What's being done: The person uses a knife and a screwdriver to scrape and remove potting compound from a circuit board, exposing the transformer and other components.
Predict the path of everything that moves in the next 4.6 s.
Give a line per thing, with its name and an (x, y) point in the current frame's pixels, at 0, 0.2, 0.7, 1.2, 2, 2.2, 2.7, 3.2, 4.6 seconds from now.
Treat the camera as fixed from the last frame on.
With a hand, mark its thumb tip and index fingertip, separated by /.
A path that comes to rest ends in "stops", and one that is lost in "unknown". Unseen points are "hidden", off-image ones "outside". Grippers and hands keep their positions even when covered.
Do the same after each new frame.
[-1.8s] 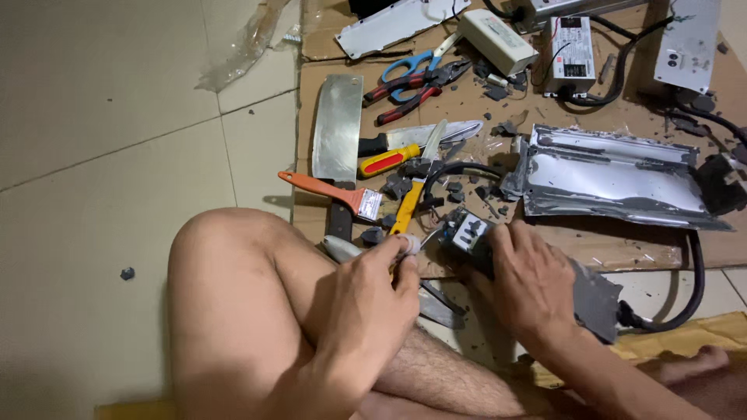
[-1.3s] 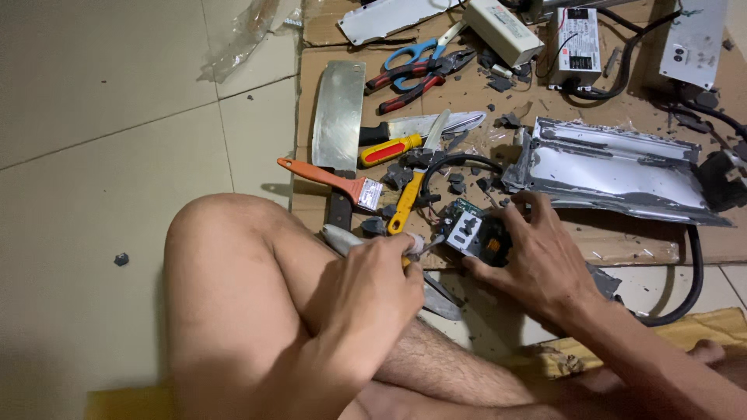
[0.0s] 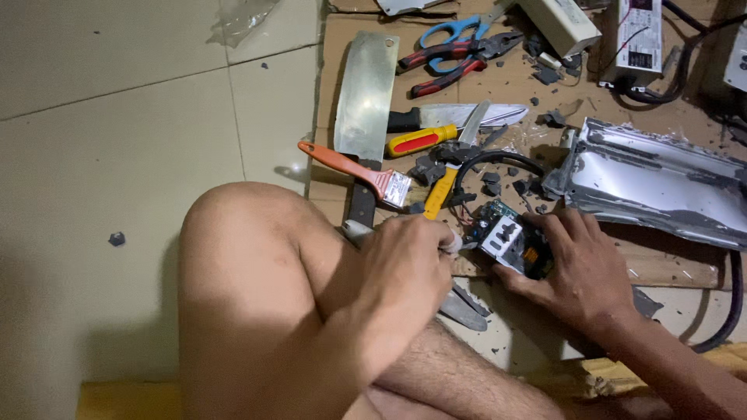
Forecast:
yellow-handled flathead screwdriver: (460, 246) (465, 237) (472, 246) (479, 254) hidden hidden hidden (473, 250) (482, 242)
left hand: (437, 257)/(449, 256) (446, 250)/(456, 229) (489, 256)/(483, 254) (499, 290)/(481, 270) (471, 253)/(477, 243) (484, 276)/(467, 245) (476, 264)/(457, 236) (461, 270)/(466, 281) (478, 275)/(479, 262)

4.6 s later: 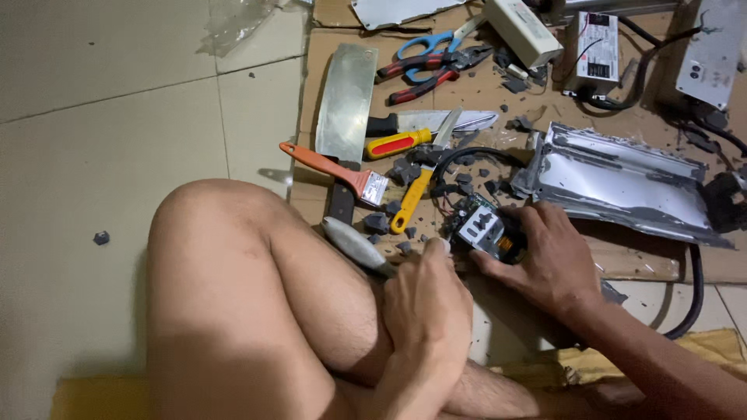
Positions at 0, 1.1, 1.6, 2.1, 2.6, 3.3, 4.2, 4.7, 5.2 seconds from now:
circuit board in gray potting compound with black cables: (516, 252) (549, 278) (537, 279) (533, 281) (533, 276) (514, 268) (509, 267) (514, 260) (511, 261)
yellow-handled flathead screwdriver: (451, 237) (467, 230) (454, 239) (461, 233) (427, 245) (432, 233) (447, 233) stops
left hand: (446, 268)/(448, 256) (444, 268)/(454, 249) (451, 251)/(448, 239) (440, 283)/(444, 246) (421, 261)/(440, 263) (415, 243)/(430, 261) (449, 254)/(451, 256) (442, 265)/(445, 257) (436, 273)/(442, 250)
right hand: (474, 257)/(504, 211) (509, 240)/(512, 211) (493, 244)/(506, 213) (491, 258)/(506, 214) (499, 254)/(507, 219) (483, 268)/(498, 226) (478, 275)/(495, 227) (474, 266)/(499, 226) (476, 265)/(499, 226)

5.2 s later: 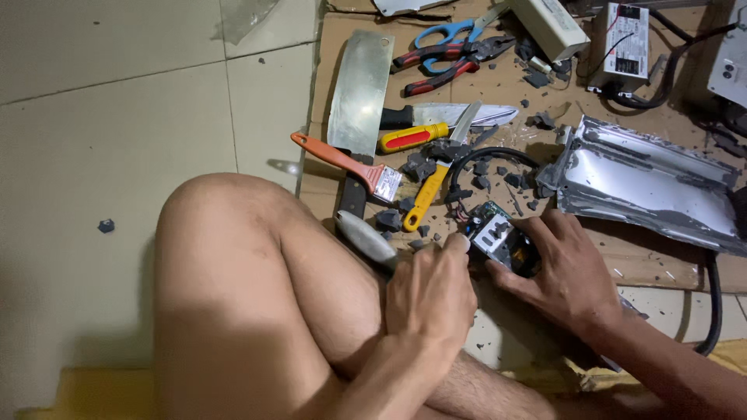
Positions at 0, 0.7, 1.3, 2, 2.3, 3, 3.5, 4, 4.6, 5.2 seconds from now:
circuit board in gray potting compound with black cables: (529, 264) (534, 263) (532, 265) (533, 261) (528, 259) (527, 262) (531, 261) (553, 257) (551, 252) (566, 247)
yellow-handled flathead screwdriver: (469, 237) (460, 253) (474, 244) hidden hidden hidden hidden (457, 241) (481, 208) hidden
left hand: (452, 274)/(459, 250) (458, 247)/(458, 251) (470, 268)/(469, 256) (465, 253)/(468, 256) (478, 266)/(477, 255) (478, 270)/(470, 261) (468, 265)/(462, 257) (446, 253)/(459, 262) (463, 217)/(473, 213) (534, 256)/(539, 220)
right hand: (492, 267)/(516, 226) (494, 268)/(519, 224) (495, 266)/(520, 229) (493, 270)/(522, 223) (488, 273)/(516, 224) (487, 277)/(516, 224) (497, 291)/(535, 229) (520, 286)/(540, 216) (546, 222)/(562, 228) (547, 225)/(559, 228)

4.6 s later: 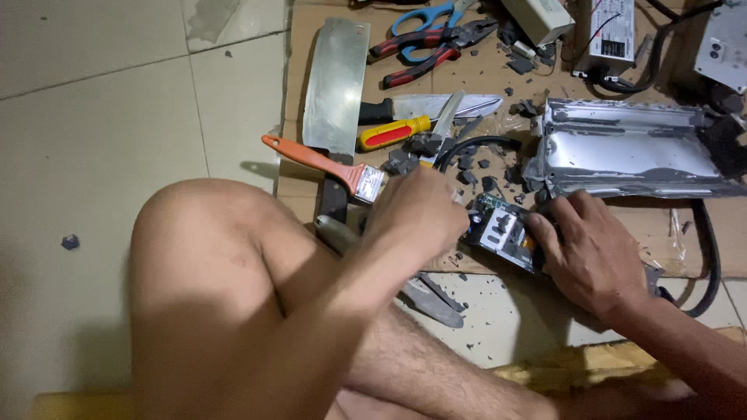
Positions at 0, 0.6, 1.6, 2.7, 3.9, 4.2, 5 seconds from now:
circuit board in gray potting compound with black cables: (539, 247) (554, 243) (546, 251) (636, 230) (508, 259) (511, 259) (526, 268)
yellow-handled flathead screwdriver: (466, 210) hidden (431, 250) (454, 270) (479, 268) (490, 276) (482, 295)
left hand: (447, 221)/(458, 215) (522, 255)/(526, 217) (441, 268)/(433, 258) (445, 272)/(433, 292) (467, 270)/(462, 291) (490, 280)/(480, 278) (474, 297)/(467, 320)
right hand: (533, 218)/(549, 222) (535, 221)/(546, 222) (506, 248)/(544, 222) (612, 206)/(709, 197) (534, 225)/(543, 264) (548, 224)/(543, 246) (538, 244)/(569, 270)

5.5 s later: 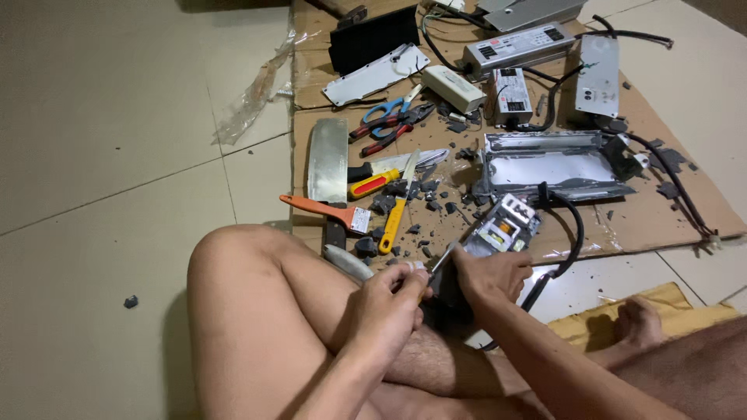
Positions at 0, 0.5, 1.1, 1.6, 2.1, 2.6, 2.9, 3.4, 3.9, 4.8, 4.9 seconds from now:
circuit board in gray potting compound with black cables: (476, 252) (487, 219) (456, 222) (548, 189) outside outside outside outside outside outside outside
yellow-handled flathead screwdriver: (430, 275) (414, 279) (414, 275) (437, 281) (557, 317) (683, 391) (689, 361) (690, 369) (696, 373) (625, 325) (567, 301)
left hand: (424, 270)/(431, 287) (411, 263)/(414, 277) (410, 265)/(414, 277) (433, 272)/(435, 283) (557, 316)/(567, 323) (681, 401)/(677, 400) (695, 363)/(674, 362) (677, 375)/(656, 332) (680, 385)/(674, 379) (628, 332)/(624, 320) (588, 301)/(592, 295)
right hand: (454, 247)/(519, 259) (451, 229)/(509, 208) (428, 240)/(479, 211) (516, 195)/(555, 171) outside outside (682, 414)/(742, 398) (668, 405)/(735, 397) (674, 403)/(740, 393) (692, 363)/outside (664, 343)/(740, 313)

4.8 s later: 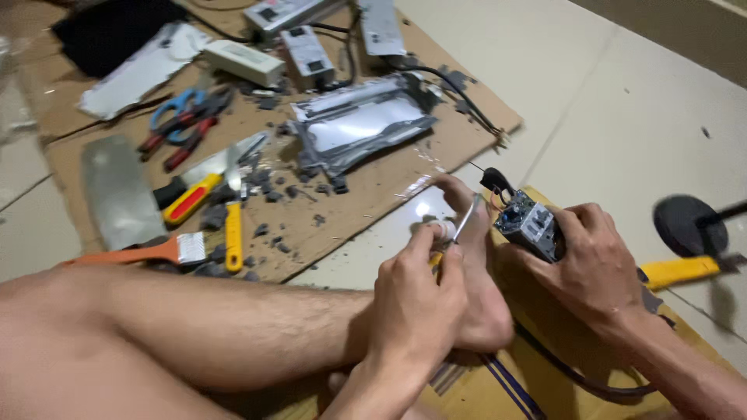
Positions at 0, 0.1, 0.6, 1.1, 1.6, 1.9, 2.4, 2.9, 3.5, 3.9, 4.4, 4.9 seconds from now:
circuit board in gray potting compound with black cables: (558, 252) (542, 233) (336, 207) (352, 211) (343, 212) (346, 213) (344, 208) (349, 211) stops
yellow-handled flathead screwdriver: (451, 243) (403, 243) (223, 267) (268, 263) (260, 248) (250, 246) (225, 229) (235, 227) (245, 224) (244, 227) (242, 230) (240, 233)
left hand: (453, 249)/(450, 238) (417, 236)/(421, 228) (227, 270)/(225, 261) (270, 270)/(270, 268) (258, 267)/(267, 258) (244, 260)/(257, 256) (226, 246)/(226, 256) (268, 242)/(273, 238) (237, 258)/(253, 250) (238, 252)/(249, 243) (273, 262)/(254, 231) (240, 266)/(251, 252)
right hand: (510, 244)/(546, 217) (487, 239)/(523, 191) (298, 247)/(280, 181) (303, 260)/(293, 202) (298, 223)/(298, 192) (305, 212)/(314, 201) (305, 211)/(308, 202) (307, 214)/(311, 203) (304, 212)/(317, 200) (305, 216)/(316, 204) (303, 213)/(317, 203) (302, 210)/(313, 203)

